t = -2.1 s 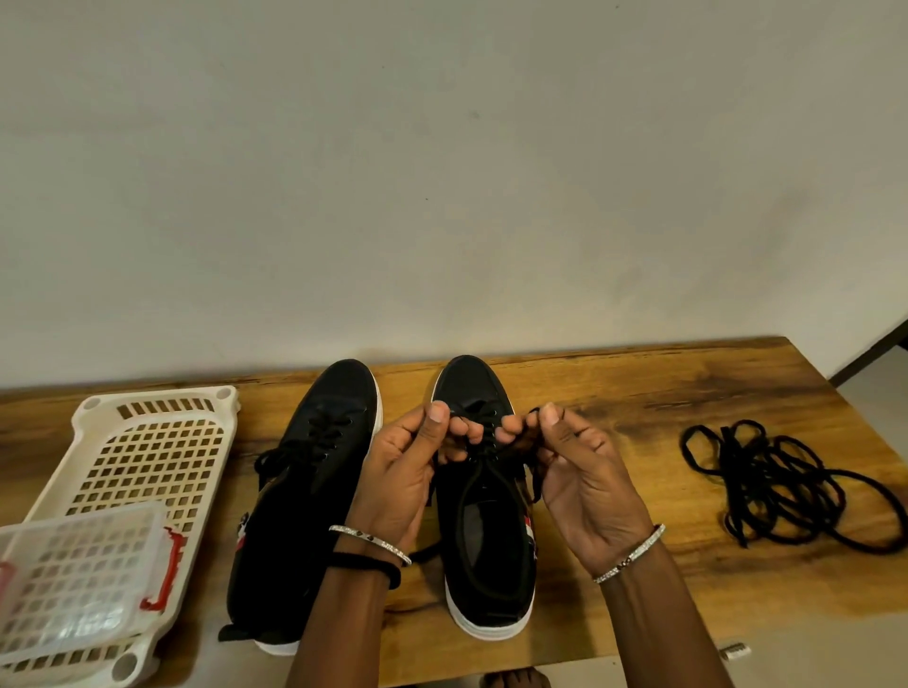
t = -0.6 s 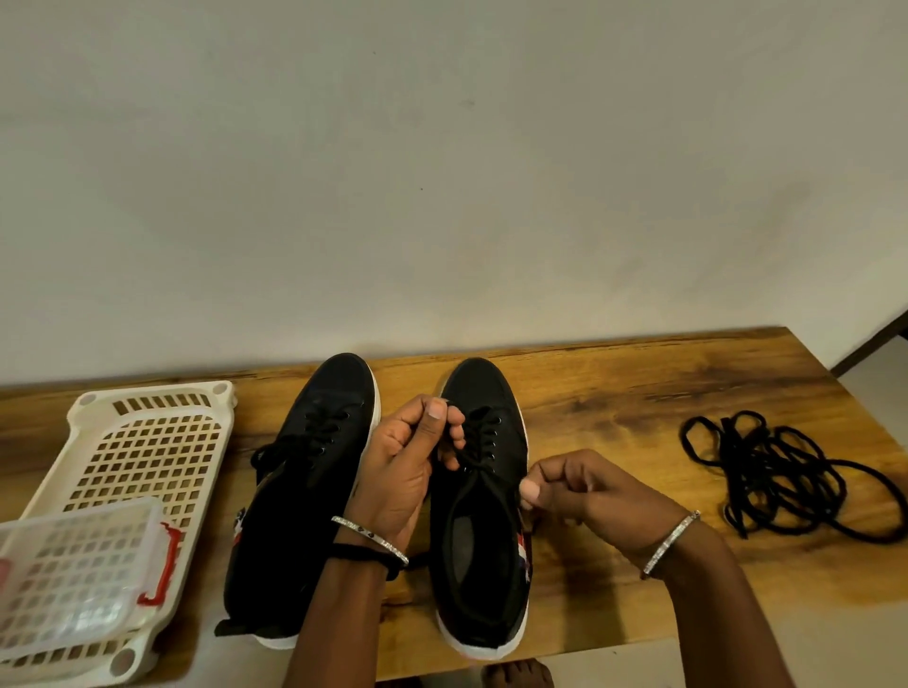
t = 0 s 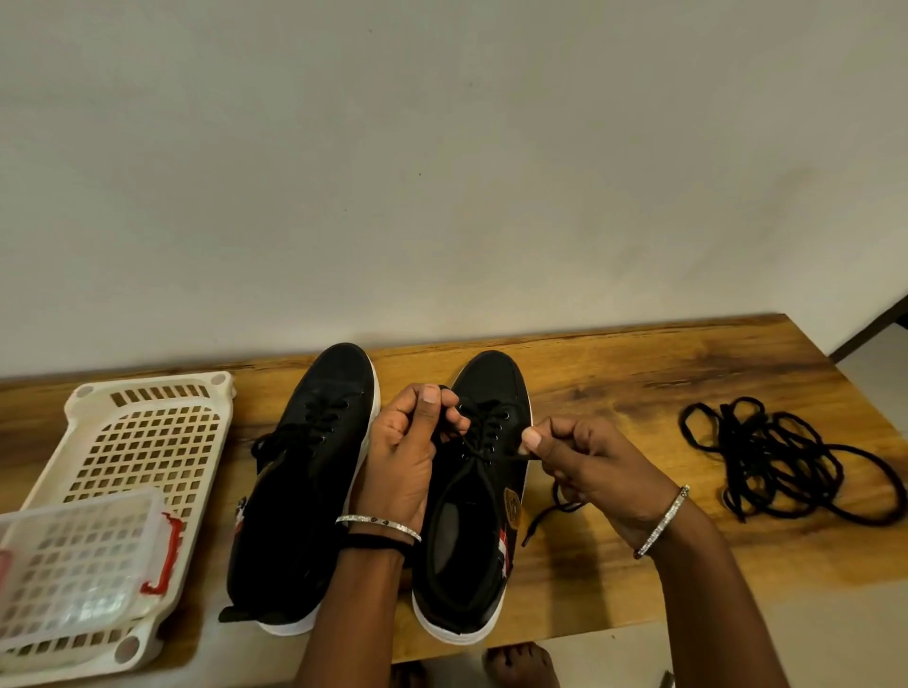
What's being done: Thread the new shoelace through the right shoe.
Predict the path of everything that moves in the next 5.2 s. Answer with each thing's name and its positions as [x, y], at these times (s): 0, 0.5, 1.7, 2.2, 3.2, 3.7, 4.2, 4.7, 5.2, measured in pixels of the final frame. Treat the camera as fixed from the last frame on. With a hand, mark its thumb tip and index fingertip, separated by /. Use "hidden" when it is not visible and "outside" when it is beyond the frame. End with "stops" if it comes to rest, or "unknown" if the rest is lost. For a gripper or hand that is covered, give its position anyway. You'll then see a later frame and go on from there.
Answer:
black shoelace: [487, 443] [484, 426] [484, 411] [483, 406] [483, 403] [480, 410] [489, 412] [489, 410] [482, 414]
left hand: [437, 387]/[456, 400] [433, 382]/[457, 383] [460, 406]/[444, 393] [463, 399]/[470, 387] [480, 407]/[476, 383] [478, 408]/[467, 400] [488, 415]/[472, 404] [481, 419]/[492, 409] [471, 400]/[479, 406]
right hand: [524, 434]/[519, 459] [550, 389]/[539, 407] [509, 394]/[501, 374] [510, 387]/[504, 369] [489, 408]/[487, 396] [497, 409]/[477, 404] [500, 384]/[496, 398] [495, 392]/[496, 383] [483, 442]/[494, 406]

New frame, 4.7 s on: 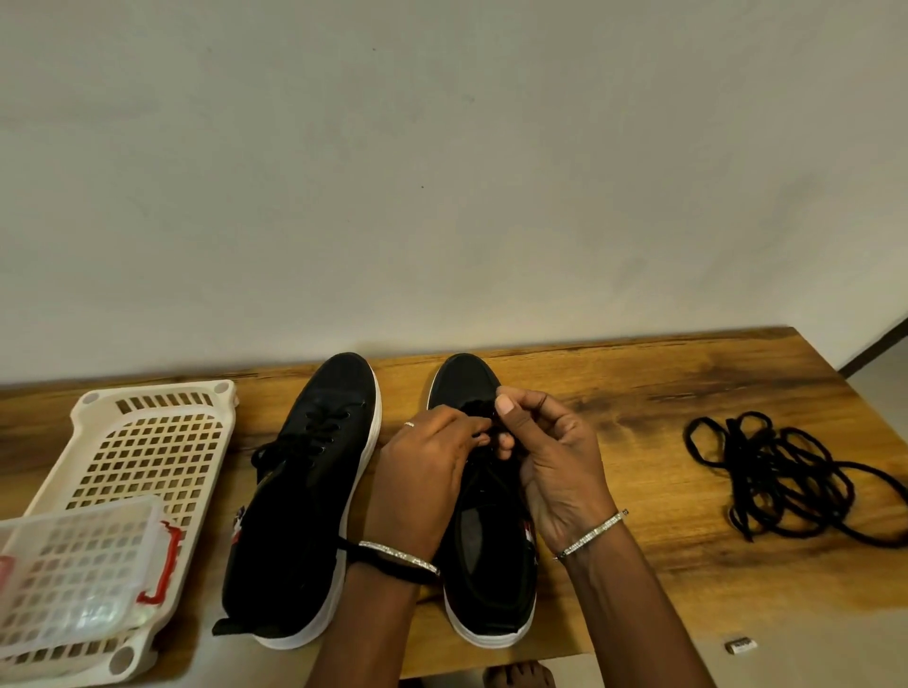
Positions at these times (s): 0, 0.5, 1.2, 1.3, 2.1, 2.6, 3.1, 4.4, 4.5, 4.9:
black shoelace: [490, 423] [481, 426] [481, 423] [482, 425] [481, 457] stops
left hand: [481, 432]/[492, 421] [471, 412]/[479, 418] [460, 409]/[473, 413] [447, 407]/[463, 415] [427, 401]/[444, 418] [428, 401]/[444, 420] [430, 403]/[446, 423] [457, 436]/[462, 441] [449, 433]/[460, 429] [418, 426]/[441, 427]
right hand: [495, 404]/[497, 396] [482, 455]/[494, 419] [504, 423]/[500, 418] [522, 417]/[514, 416] [529, 440]/[547, 429] [532, 447]/[551, 432] [540, 415]/[543, 421] [528, 459]/[528, 461] [531, 441]/[533, 444] [544, 482]/[550, 497]

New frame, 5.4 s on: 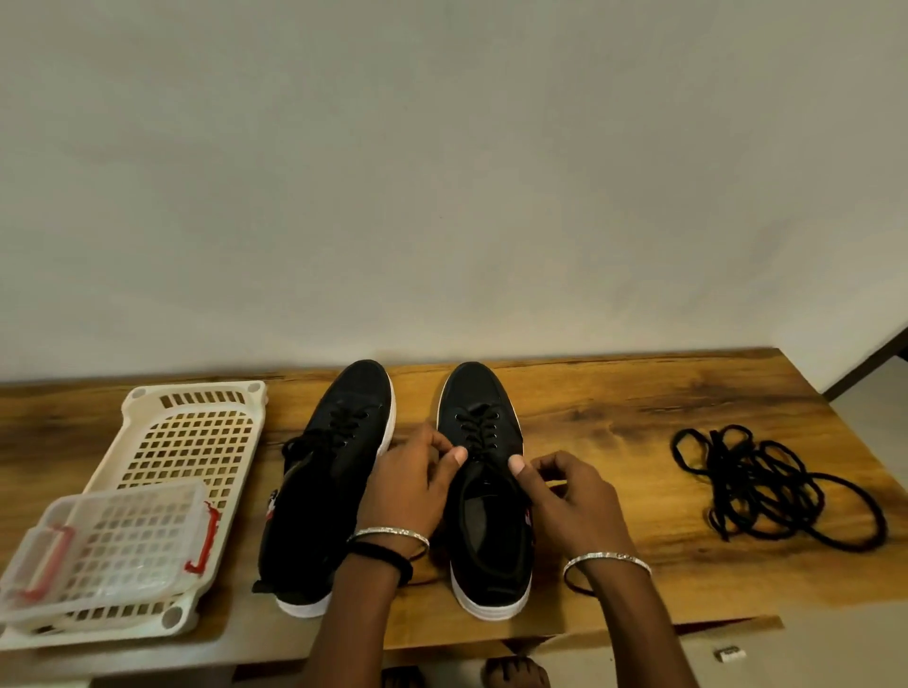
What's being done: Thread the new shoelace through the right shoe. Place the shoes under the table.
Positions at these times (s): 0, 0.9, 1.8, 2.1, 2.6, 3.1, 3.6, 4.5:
black sneaker with white sole: [484, 491] [475, 505] [449, 469] [450, 496] outside outside outside [432, 620]
black sneaker with white sole: [324, 485] [325, 491] [356, 486] [341, 515] outside outside outside [375, 619]
black shoelace: [481, 444] [481, 444] [460, 471] [466, 512] outside hidden hidden hidden
left hand: [462, 443]/[452, 449] [315, 627]/[321, 556] [381, 679]/[385, 597] outside/[390, 612] outside unknown
right hand: [515, 455]/[523, 476] [474, 615]/[473, 580] [454, 654]/[436, 614] [450, 657]/[439, 630] outside outside outside [435, 644]/[443, 642]

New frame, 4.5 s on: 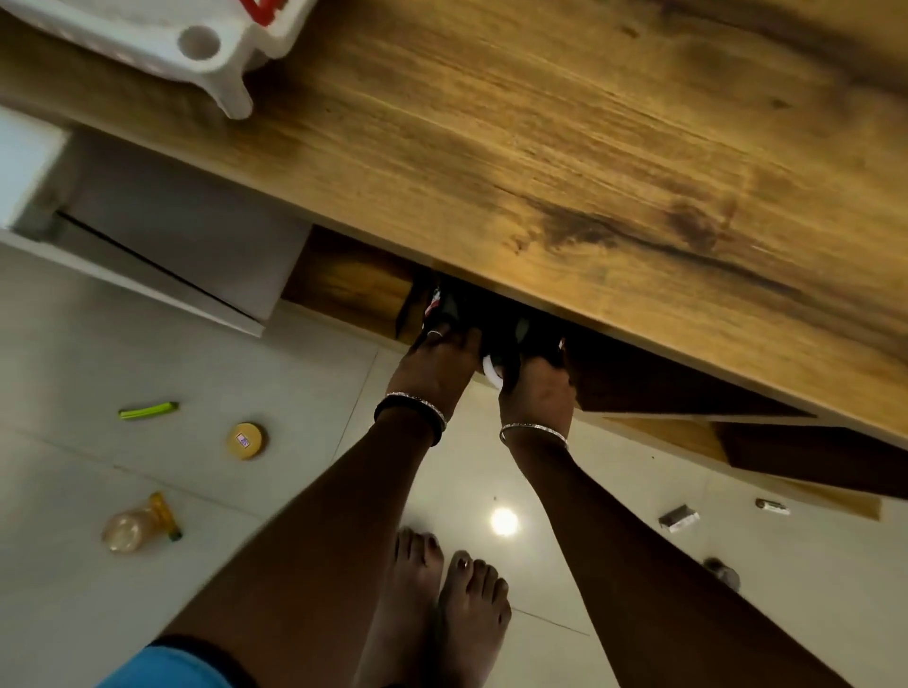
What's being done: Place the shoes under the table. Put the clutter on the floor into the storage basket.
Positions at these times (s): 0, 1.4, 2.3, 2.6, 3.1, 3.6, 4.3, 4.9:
black sneaker with white sole: [522, 338] [504, 345] stops
black sneaker with white sole: [451, 309] [432, 304] stops
small clear jar: [129, 531] [129, 531] [128, 569] [16, 615] outside hidden hidden hidden
round orange jar lid: [245, 440] [245, 440] [148, 549] [23, 586] hidden hidden hidden hidden
left hand: [450, 361]/[468, 326] [111, 584]/[88, 545] [111, 554]/[128, 566] outside/[53, 575] unknown
right hand: [518, 362]/[521, 365] [251, 491]/[244, 439] [144, 586]/[152, 530] [50, 653]/[31, 542] unknown

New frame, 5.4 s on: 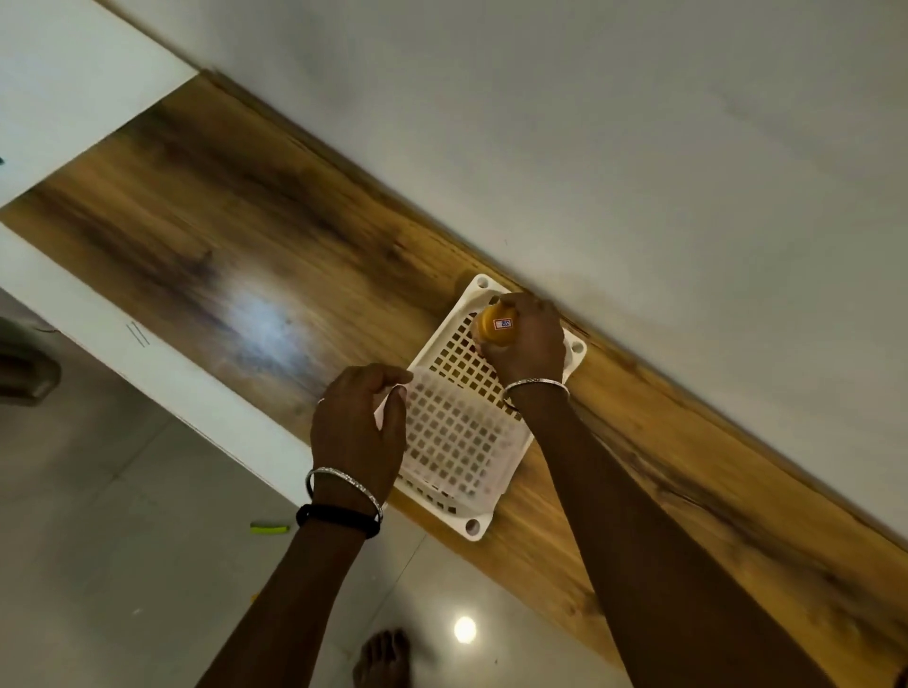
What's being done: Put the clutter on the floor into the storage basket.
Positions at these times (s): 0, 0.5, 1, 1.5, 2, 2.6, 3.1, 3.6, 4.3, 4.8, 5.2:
small orange marker: [258, 615] [258, 615] [258, 615] [258, 615] [257, 610] [264, 621] [276, 687] [341, 567] [511, 346] hidden hidden
lime green stick: [268, 528] [268, 528] [268, 528] [268, 528] [268, 528] [289, 581] [306, 679] [395, 547] [541, 340] [527, 332] [536, 338]
left hand: [397, 388]/[403, 374] [349, 424]/[358, 410] [190, 652]/[199, 631] outside [252, 626]/[241, 629] [264, 636]/[256, 643] outside [365, 604]/[351, 604] [528, 350]/[536, 366] unknown
right hand: [477, 335]/[503, 300] [476, 347]/[509, 315] [317, 658]/[301, 652] [309, 659]/[302, 662] [279, 554]/[282, 530] [305, 587]/[308, 579] outside [423, 569]/[416, 573] [557, 359]/[555, 348] [551, 340]/[547, 336] [559, 352]/[556, 341]

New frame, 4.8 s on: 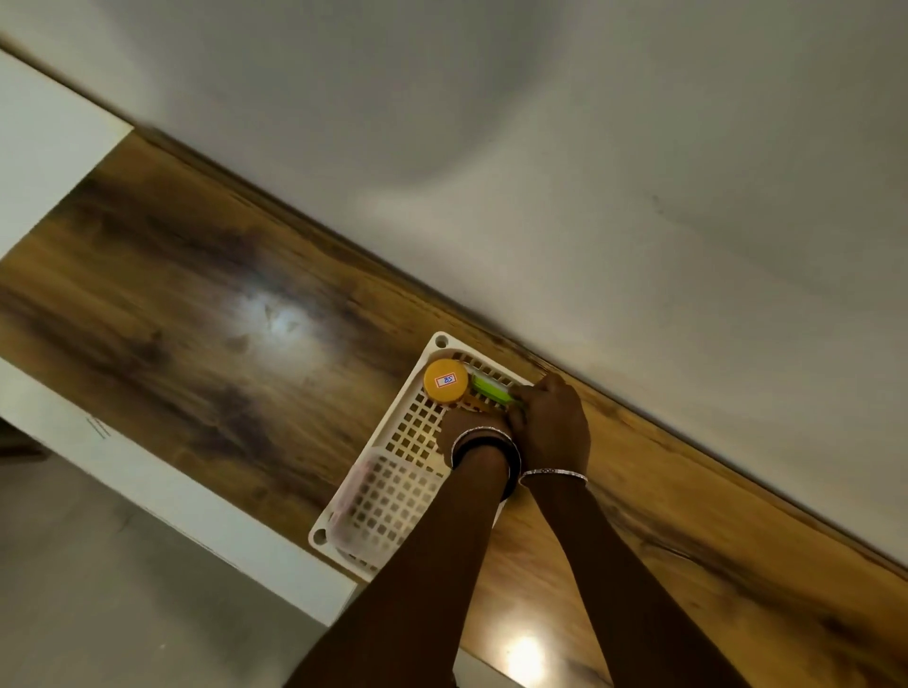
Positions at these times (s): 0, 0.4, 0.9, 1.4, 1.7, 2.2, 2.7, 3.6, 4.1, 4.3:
right hand: [517, 398]/[515, 389] [525, 411]/[524, 395] [604, 564]/[603, 549] outside outside outside outside outside outside outside

